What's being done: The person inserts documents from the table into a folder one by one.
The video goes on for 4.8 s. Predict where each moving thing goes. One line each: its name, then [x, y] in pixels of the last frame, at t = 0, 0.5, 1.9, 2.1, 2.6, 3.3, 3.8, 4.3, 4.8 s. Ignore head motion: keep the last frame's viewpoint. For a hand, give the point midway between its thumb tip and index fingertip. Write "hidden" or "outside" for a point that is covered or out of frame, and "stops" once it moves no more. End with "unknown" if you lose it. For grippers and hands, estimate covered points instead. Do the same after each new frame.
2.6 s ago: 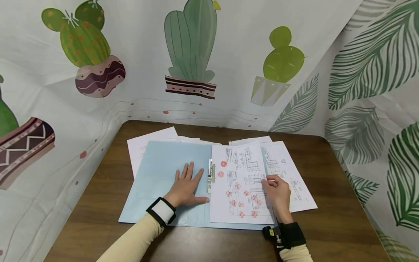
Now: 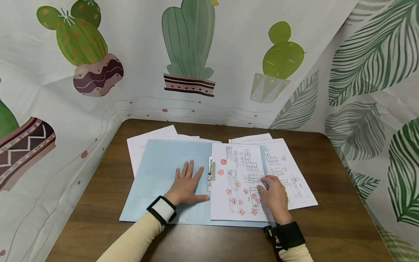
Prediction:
right hand: [257, 183] [257, 183] [257, 183] [257, 183] [259, 178] [287, 164] [303, 166] [302, 171] [297, 174]

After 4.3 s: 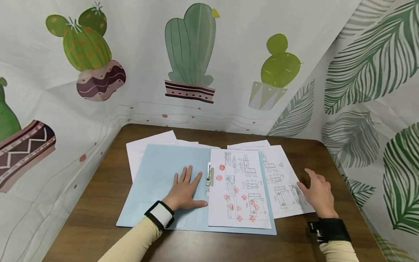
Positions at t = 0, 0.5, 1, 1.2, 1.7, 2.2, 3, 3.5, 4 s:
drawing sheet with one red stamp: [283, 180] [283, 180] [283, 180] [283, 180] [283, 180] [280, 178] [304, 161] [282, 165] [259, 176]
right hand: [299, 177] [295, 180] [292, 183] [291, 183] [295, 186] [299, 185] [338, 172] [311, 179] [283, 186]

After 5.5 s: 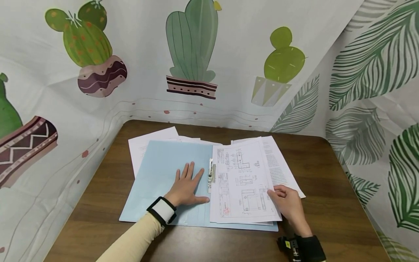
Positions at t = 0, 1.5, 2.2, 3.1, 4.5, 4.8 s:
right hand: [266, 190] [263, 194] [263, 195] [263, 195] [272, 185] [278, 179]

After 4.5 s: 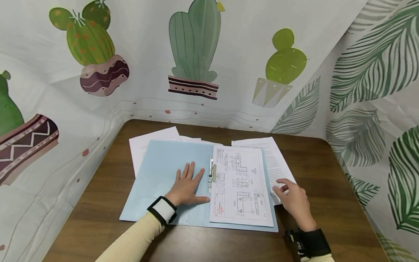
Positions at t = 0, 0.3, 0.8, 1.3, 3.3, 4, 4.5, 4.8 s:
right hand: [272, 185] [278, 179] [286, 176] [291, 175] [288, 176] [286, 179] [288, 181] [289, 184]

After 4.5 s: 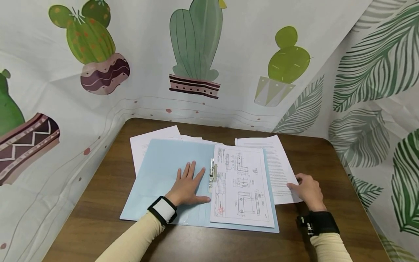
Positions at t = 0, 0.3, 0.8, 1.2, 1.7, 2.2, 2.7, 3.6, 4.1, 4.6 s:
printed text document: [278, 169] [278, 169] [282, 167] [295, 163] [312, 159] [319, 157] [311, 160] [271, 172] [260, 175] [249, 177]
right hand: [289, 181] [291, 184] [300, 180] [323, 179] [344, 179] [352, 180] [344, 183] [296, 190] [284, 192] [272, 193]

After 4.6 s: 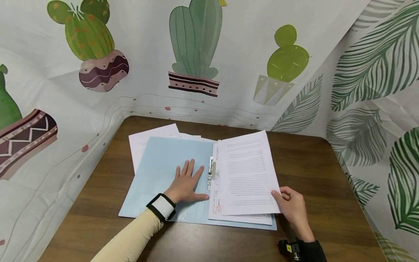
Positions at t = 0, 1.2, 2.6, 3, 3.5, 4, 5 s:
printed text document: [247, 175] [239, 182] stops
right hand: [270, 191] [260, 200] [261, 198] stops

